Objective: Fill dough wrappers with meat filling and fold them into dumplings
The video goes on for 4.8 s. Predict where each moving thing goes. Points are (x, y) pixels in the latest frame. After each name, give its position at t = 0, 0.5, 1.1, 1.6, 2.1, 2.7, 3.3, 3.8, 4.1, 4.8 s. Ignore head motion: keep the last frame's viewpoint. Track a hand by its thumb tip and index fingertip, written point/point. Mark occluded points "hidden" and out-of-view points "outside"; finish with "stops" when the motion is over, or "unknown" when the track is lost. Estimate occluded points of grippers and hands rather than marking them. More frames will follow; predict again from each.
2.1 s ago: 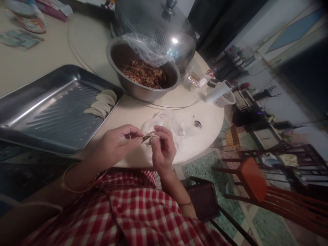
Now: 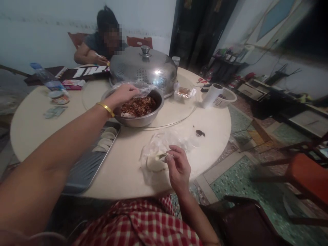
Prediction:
dumpling wrapper with meat filling: (163, 156) (162, 156) (164, 163) (148, 167) (141, 168) (138, 162) (136, 164) (136, 162) (137, 163) (141, 161)
left hand: (139, 90)/(139, 93) (139, 104)/(142, 107) (138, 137)/(138, 134) (143, 168)/(143, 169) (137, 166)/(138, 165) (137, 166)/(137, 163) (136, 164)/(137, 161) (136, 163)/(136, 158) (130, 163)/(130, 166) (144, 160)/(145, 156)
right hand: (169, 156)/(166, 156) (168, 156)/(166, 155) (169, 161)/(166, 161) (154, 167)/(150, 165) (144, 169)/(140, 170) (144, 162)/(140, 161) (143, 165)/(137, 163) (144, 164)/(139, 156) (144, 163)/(139, 156) (148, 159)/(143, 149)

